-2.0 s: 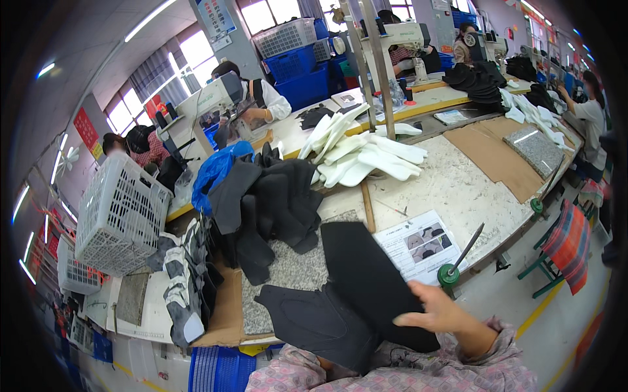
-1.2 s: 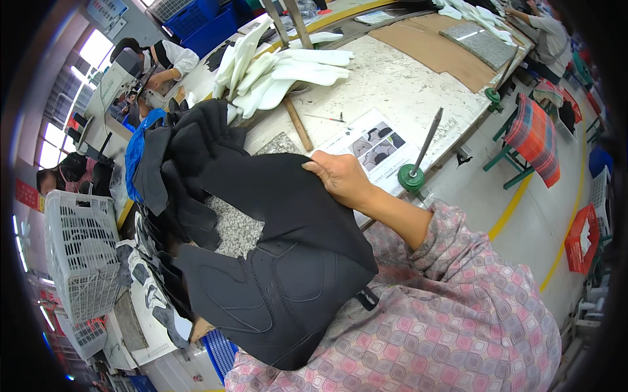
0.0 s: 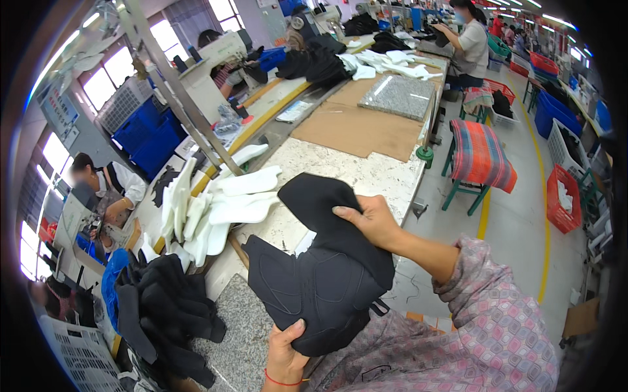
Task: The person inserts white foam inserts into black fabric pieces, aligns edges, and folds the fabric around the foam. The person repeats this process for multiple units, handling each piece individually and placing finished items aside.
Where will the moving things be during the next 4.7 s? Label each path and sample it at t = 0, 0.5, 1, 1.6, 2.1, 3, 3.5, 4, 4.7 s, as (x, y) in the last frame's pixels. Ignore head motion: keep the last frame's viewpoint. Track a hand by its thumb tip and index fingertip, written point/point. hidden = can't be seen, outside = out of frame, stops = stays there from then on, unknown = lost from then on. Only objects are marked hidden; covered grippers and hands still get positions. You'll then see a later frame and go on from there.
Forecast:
black fabric shoe upper: (326, 274) (339, 251) (337, 266) (334, 270) (337, 269) (344, 274) (345, 278) (339, 272) (331, 270)
left hand: (306, 323)/(298, 290) (321, 289)/(318, 261) (337, 303)/(324, 275) (343, 303)/(328, 279) (346, 306)/(329, 285) (342, 305)/(333, 287) (324, 297)/(328, 282) (313, 289)/(319, 277) (294, 295)/(298, 280)
right hand: (336, 211)/(337, 211) (350, 226)/(331, 240) (317, 236)/(338, 233) (315, 236)/(340, 234) (318, 234)/(333, 226) (327, 228)/(348, 226) (325, 228)/(346, 229) (317, 218)/(336, 221) (324, 214)/(334, 217)

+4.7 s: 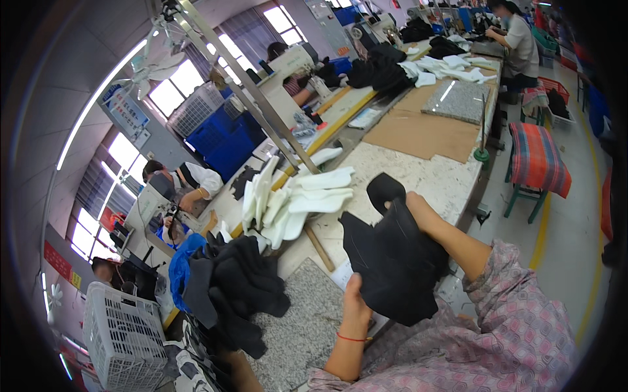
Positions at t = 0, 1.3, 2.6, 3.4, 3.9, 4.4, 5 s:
black fabric shoe upper: (392, 257) (379, 250) (391, 235) (400, 235) (400, 239) (401, 242) (397, 221)
left hand: (357, 276)/(363, 265) (351, 276)/(356, 260) (358, 251)/(363, 236) (376, 255)/(375, 237) (386, 255)/(387, 240) (387, 253)/(391, 244) (382, 248)/(375, 227)
right hand: (391, 207)/(399, 210) (394, 188)/(400, 190) (418, 190)/(407, 198) (400, 203)/(393, 213) (399, 207)/(393, 211) (398, 205)/(398, 219) (399, 190)/(390, 197)

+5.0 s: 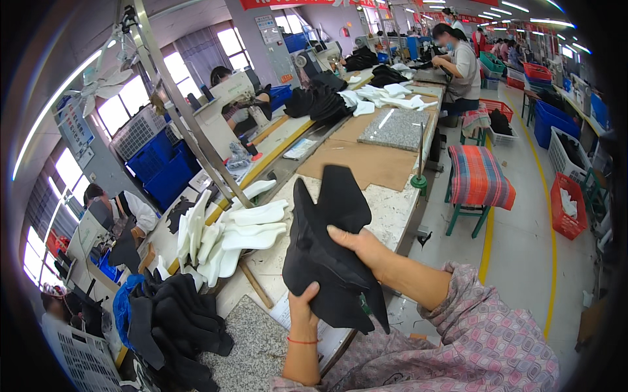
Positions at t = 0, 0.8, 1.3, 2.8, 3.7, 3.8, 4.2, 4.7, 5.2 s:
black fabric shoe upper: (332, 257) (327, 269) (336, 288) (342, 276) (345, 294) (351, 290) (363, 292) (362, 301) (360, 305)
left hand: (319, 284)/(310, 263) (321, 297)/(310, 280) (332, 341)/(326, 327) (333, 277)/(321, 272) (362, 275)/(343, 259) (361, 278)/(342, 262) (362, 279)/(346, 261) (353, 284)/(338, 272) (351, 282)/(341, 270)
right hand: (331, 228)/(323, 234) (316, 239)/(315, 241) (304, 257)/(312, 254) (349, 259)/(348, 248) (369, 258)/(368, 250) (381, 255)/(381, 246) (324, 251)/(326, 247) (329, 256)/(326, 252) (332, 261)/(334, 258)

